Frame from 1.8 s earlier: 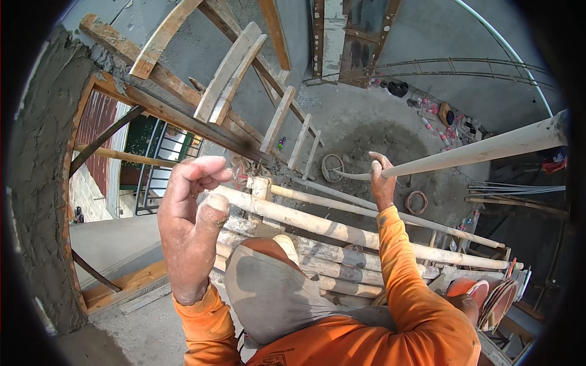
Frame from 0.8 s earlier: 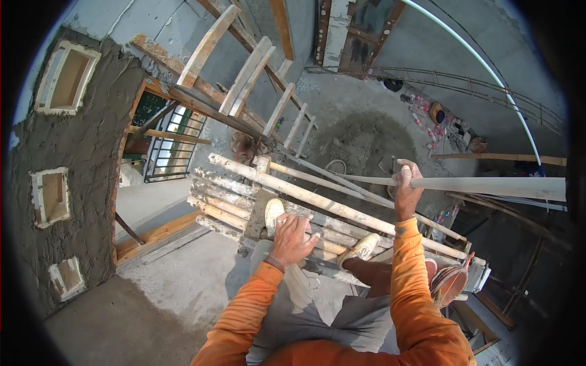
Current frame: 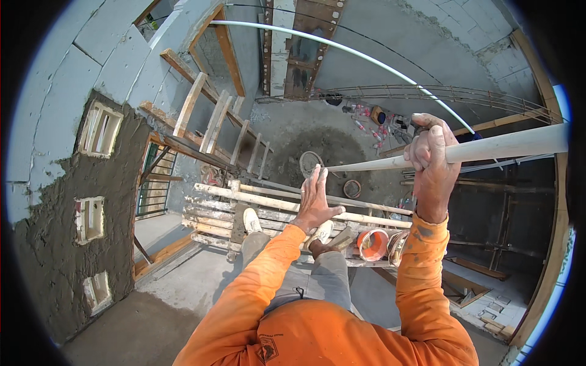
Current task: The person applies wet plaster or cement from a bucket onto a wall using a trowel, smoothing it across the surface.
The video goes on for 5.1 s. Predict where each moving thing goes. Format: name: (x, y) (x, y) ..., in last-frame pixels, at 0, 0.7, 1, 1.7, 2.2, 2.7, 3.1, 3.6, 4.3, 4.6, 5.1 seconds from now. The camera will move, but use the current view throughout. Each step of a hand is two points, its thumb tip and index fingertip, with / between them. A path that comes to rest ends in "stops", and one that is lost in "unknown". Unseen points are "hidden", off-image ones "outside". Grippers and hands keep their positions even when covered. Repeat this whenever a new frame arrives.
long white hooked pipe: (440, 155) (386, 128) (360, 118) (230, 17) (139, 105) (108, 210) (100, 243) (109, 204) (299, 142) (292, 194) (297, 172)
bucket of wet mortar: (311, 165) (361, 225) (322, 226) (202, 315) (147, 310) (150, 300) (215, 232) stops
right hand: (434, 124)/(415, 118) (367, 179)/(367, 164) (337, 176)/(326, 171) unknown

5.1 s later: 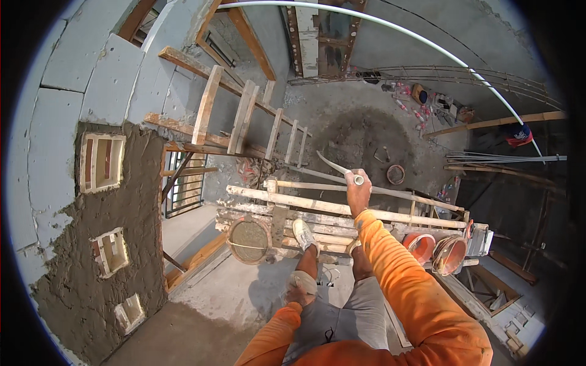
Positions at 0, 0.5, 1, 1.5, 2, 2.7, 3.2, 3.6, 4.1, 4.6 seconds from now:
long white hooked pipe: (341, 169) (315, 175) (315, 165) stops
wooden-handled pointed trowel: hidden (444, 259) (444, 259) (444, 259) (444, 266) (390, 236) (291, 236) (283, 228) (303, 212) (264, 210)
left hand: (315, 296)/(298, 277) (311, 297)/(296, 279) (312, 292)/(300, 271) (311, 285)/(301, 263) (321, 287)/(305, 266) (324, 291)/(311, 276) (279, 258)/(271, 245) (264, 259)/(249, 246) (270, 252)/(258, 239) (260, 251)/(245, 242)
right hand: (349, 173)/(351, 175) (319, 201)/(321, 199) (386, 257)/(384, 259) (444, 258)/(450, 257) (444, 268)/(444, 273) (413, 254)/(407, 257) (333, 255)/(337, 256) (313, 241)/(318, 241) (321, 219)/(324, 216) (275, 214)/(280, 214)

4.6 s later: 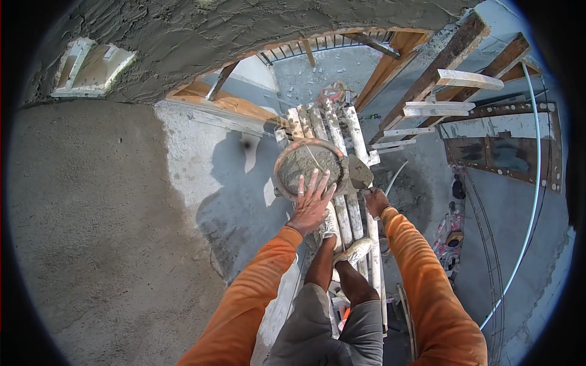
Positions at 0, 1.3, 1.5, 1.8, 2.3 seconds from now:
wooden-handled pointed trowel: (361, 176) (361, 193) (352, 186) (349, 162) (324, 160)
left hand: (329, 209)/(331, 183) (333, 295)/(310, 281) (332, 303)/(306, 289) (335, 300)/(310, 289) (337, 300)/(313, 292)
right hand: (364, 192)/(365, 197) (380, 226)/(384, 208) (373, 215)/(376, 206) (358, 183)/(363, 173) (344, 178)/(343, 169)

